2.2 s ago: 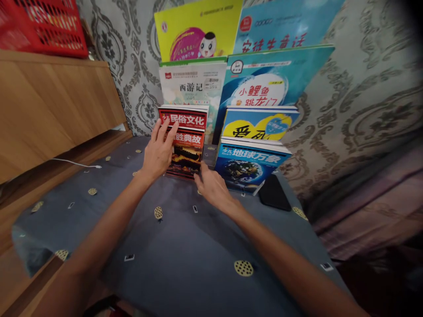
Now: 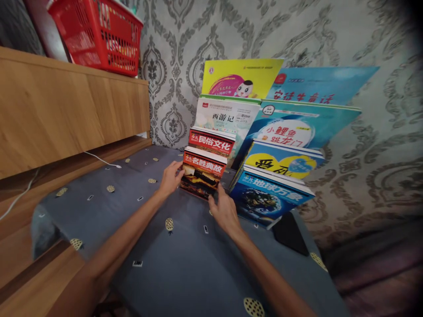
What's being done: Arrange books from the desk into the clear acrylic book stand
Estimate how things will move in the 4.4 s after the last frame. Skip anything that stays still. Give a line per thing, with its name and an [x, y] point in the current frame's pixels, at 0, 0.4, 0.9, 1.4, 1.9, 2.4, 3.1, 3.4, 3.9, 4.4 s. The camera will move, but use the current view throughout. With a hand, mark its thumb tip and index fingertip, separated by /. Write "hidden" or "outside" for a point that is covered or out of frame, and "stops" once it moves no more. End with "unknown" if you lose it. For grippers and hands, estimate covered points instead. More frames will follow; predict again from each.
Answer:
left hand: [183, 170]/[188, 164] [183, 169]/[187, 165] [183, 172]/[185, 173] [182, 172]/[184, 174] [187, 165]/[188, 157] [186, 164]/[191, 156] [181, 172]/[187, 164] [182, 173]/[187, 166] [181, 173]/[188, 167] [177, 168]/[185, 160]
right hand: [211, 195]/[215, 183] [212, 195]/[216, 182] [210, 197]/[214, 185] [209, 197]/[212, 182] [214, 188]/[223, 169] [210, 185]/[220, 169] [209, 188]/[211, 177] [209, 190]/[212, 180] [208, 189]/[214, 178] [209, 192]/[215, 177]

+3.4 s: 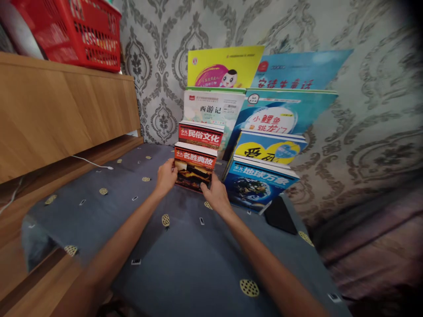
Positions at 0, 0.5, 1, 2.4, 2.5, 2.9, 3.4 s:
left hand: [175, 169]/[180, 162] [174, 169]/[181, 163] [170, 164]/[177, 156] [173, 174]/[178, 163] [171, 170]/[177, 162] [172, 158]/[179, 143] [175, 157]/[184, 145]
right hand: [203, 183]/[205, 173] [202, 182]/[207, 171] [202, 185]/[208, 170] [204, 185]/[214, 176] [203, 185]/[212, 175] [199, 173]/[214, 159] [203, 169]/[213, 151]

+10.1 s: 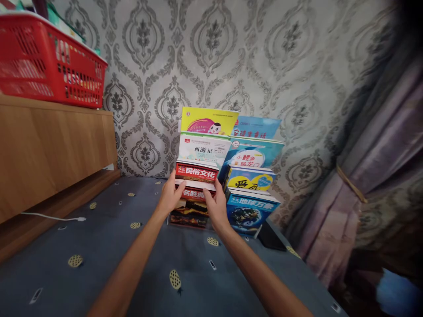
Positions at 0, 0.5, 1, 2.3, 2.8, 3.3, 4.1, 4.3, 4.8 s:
left hand: [186, 180]/[180, 166] [169, 168]/[170, 166] [178, 180]/[181, 177] unknown
right hand: [205, 187]/[212, 176] [207, 193]/[217, 181] [202, 211]/[207, 198] [237, 265]/[223, 254] [248, 264]/[237, 260] [250, 265]/[238, 261] [252, 269]/[239, 267] [261, 262]/[246, 259] [248, 150]/[238, 139]

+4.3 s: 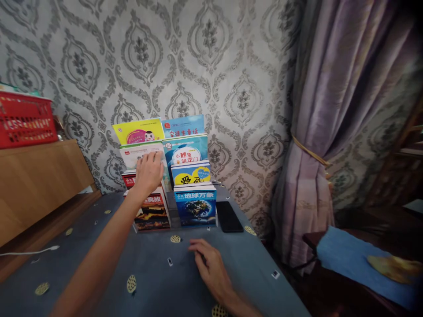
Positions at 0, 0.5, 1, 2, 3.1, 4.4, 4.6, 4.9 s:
right hand: [198, 247]/[187, 247] [175, 151]/[167, 142] [176, 147]/[169, 144] [182, 148]/[173, 142] [175, 143]/[167, 143] [175, 145]/[166, 144] [168, 145]/[165, 145] [168, 146]/[165, 145]

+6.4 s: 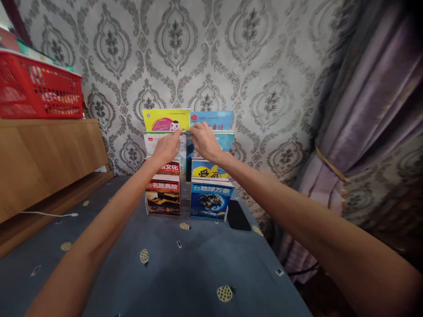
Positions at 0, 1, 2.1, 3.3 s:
left hand: [177, 141]/[182, 133] [163, 142]/[147, 131] [163, 142]/[148, 131] [150, 154]/[139, 136]
right hand: [193, 135]/[185, 135] [188, 136]/[186, 133] [187, 136]/[183, 132] [255, 182]/[249, 171]

